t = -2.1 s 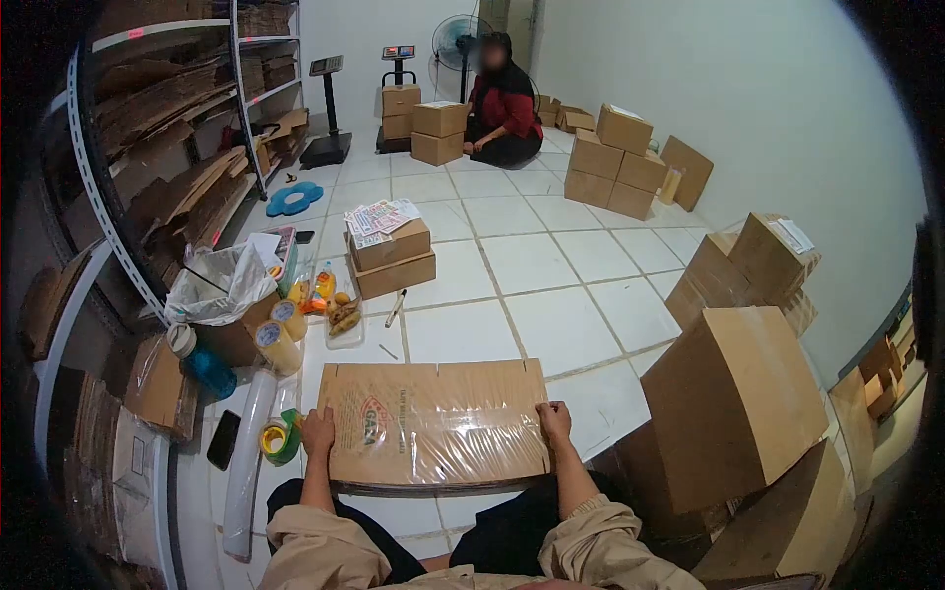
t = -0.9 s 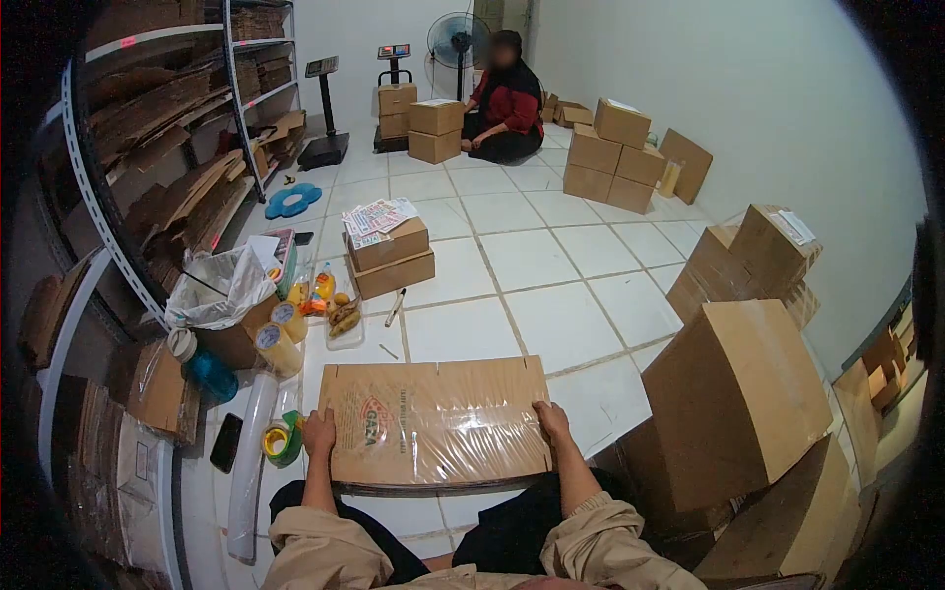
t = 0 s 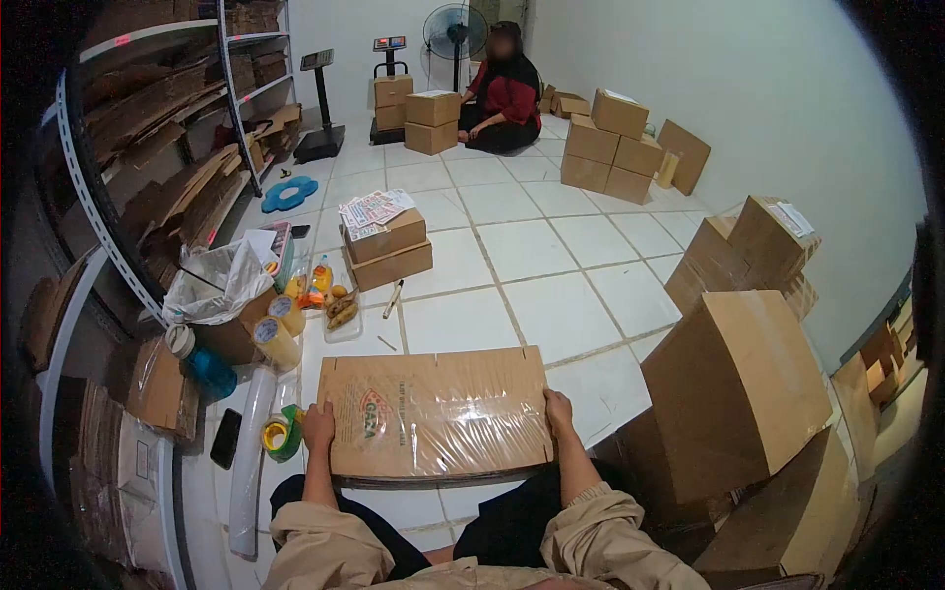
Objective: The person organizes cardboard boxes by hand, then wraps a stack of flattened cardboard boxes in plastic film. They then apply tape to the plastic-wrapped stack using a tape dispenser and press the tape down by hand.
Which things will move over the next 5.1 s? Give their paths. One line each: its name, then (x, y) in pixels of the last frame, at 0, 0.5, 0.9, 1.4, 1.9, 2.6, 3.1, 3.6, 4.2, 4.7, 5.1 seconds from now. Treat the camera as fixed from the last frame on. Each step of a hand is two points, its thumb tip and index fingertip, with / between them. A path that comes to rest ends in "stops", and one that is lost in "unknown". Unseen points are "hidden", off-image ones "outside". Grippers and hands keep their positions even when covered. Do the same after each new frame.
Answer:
right hand: (543, 391)/(545, 398) (536, 390)/(546, 389) (539, 388)/(539, 392) (546, 392)/(542, 393) (539, 398)/(541, 394) (380, 242)/(393, 190) (448, 193)/(471, 162) (492, 340)/(512, 315) (521, 392)/(537, 371) (521, 390)/(540, 370) (531, 390)/(537, 405)

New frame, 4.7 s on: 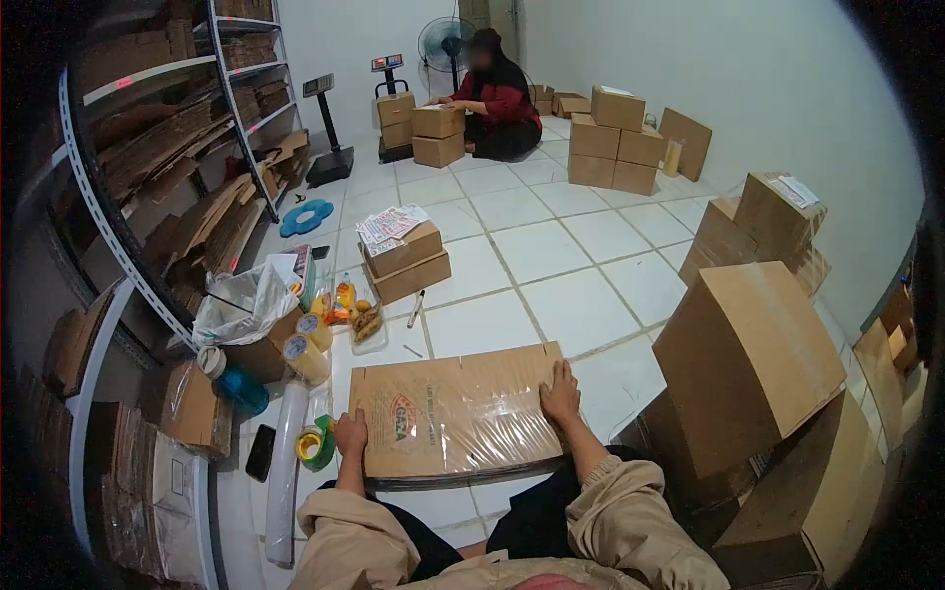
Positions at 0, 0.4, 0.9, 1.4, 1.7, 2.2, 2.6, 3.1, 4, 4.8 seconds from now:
right hand: (543, 384)/(560, 363) (553, 384)/(561, 398) (552, 383)/(556, 390) (554, 383)/(560, 392) (553, 383)/(561, 392) (552, 382)/(561, 393) (494, 346)/(513, 299) (471, 295)/(487, 256) (533, 389)/(547, 366) unknown

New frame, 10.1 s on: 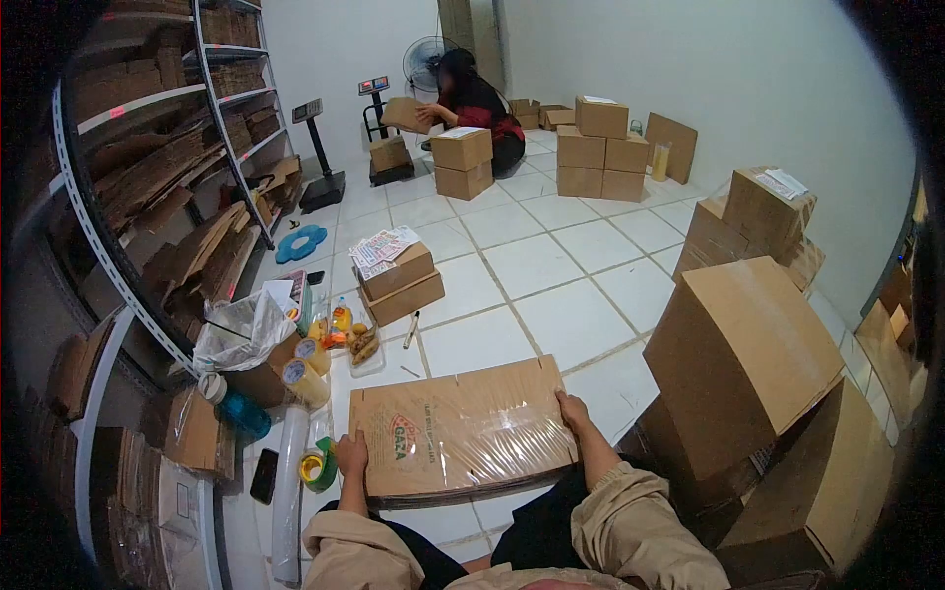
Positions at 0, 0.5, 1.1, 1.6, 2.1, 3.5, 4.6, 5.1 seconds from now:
left hand: (360, 429)/(350, 442) (360, 429)/(350, 441) (358, 431)/(351, 442) (360, 431)/(350, 442) (359, 430)/(350, 441) (360, 431)/(350, 443) (358, 430)/(350, 442) (357, 418)/(358, 425)

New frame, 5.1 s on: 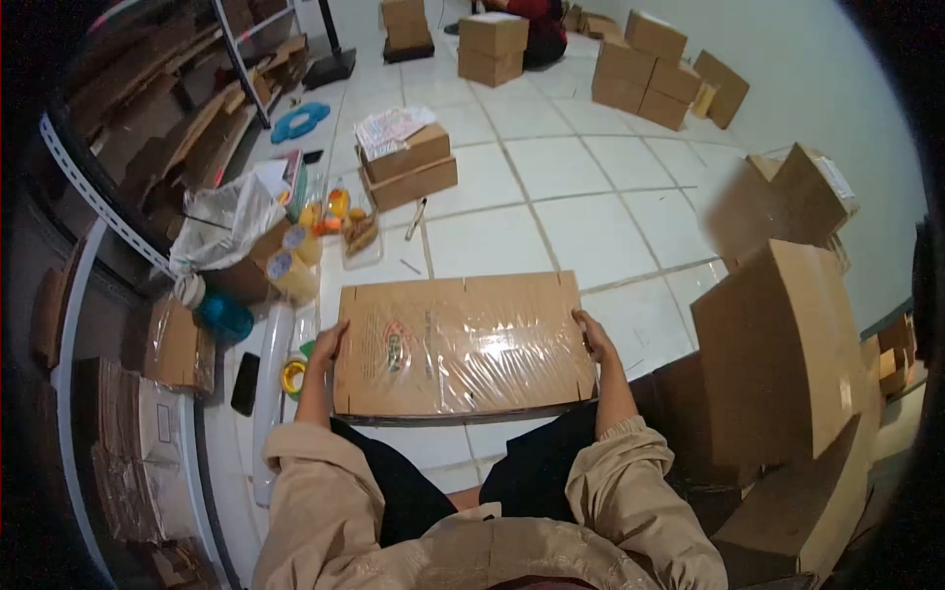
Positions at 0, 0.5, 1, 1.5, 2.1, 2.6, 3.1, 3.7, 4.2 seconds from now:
plastic-wrapped stack of flattened cardboard boxes: (462, 347) (460, 342) (462, 343) (463, 329) (445, 333) (411, 350) (456, 349) (487, 353) (487, 353)
green and yellow tape dispenser: (298, 375) (298, 375) (298, 375) (298, 375) (298, 375) (301, 371) (236, 342) (370, 424) (385, 456)
left hand: (347, 322)/(347, 328) (356, 301)/(362, 308) (349, 304)/(357, 308) (326, 325)/(330, 311) (335, 401)/(321, 361) (313, 392)/(300, 368) (223, 350)/(221, 359) (369, 449)/(339, 426) (389, 478)/(358, 452)
right hand: (576, 310)/(569, 322) (570, 303)/(563, 310) (581, 300)/(569, 306) (587, 290)/(579, 283) (558, 328)/(602, 244) (437, 364)/(447, 291) (448, 356)/(457, 287) (427, 432)/(414, 391) (438, 449)/(425, 437)

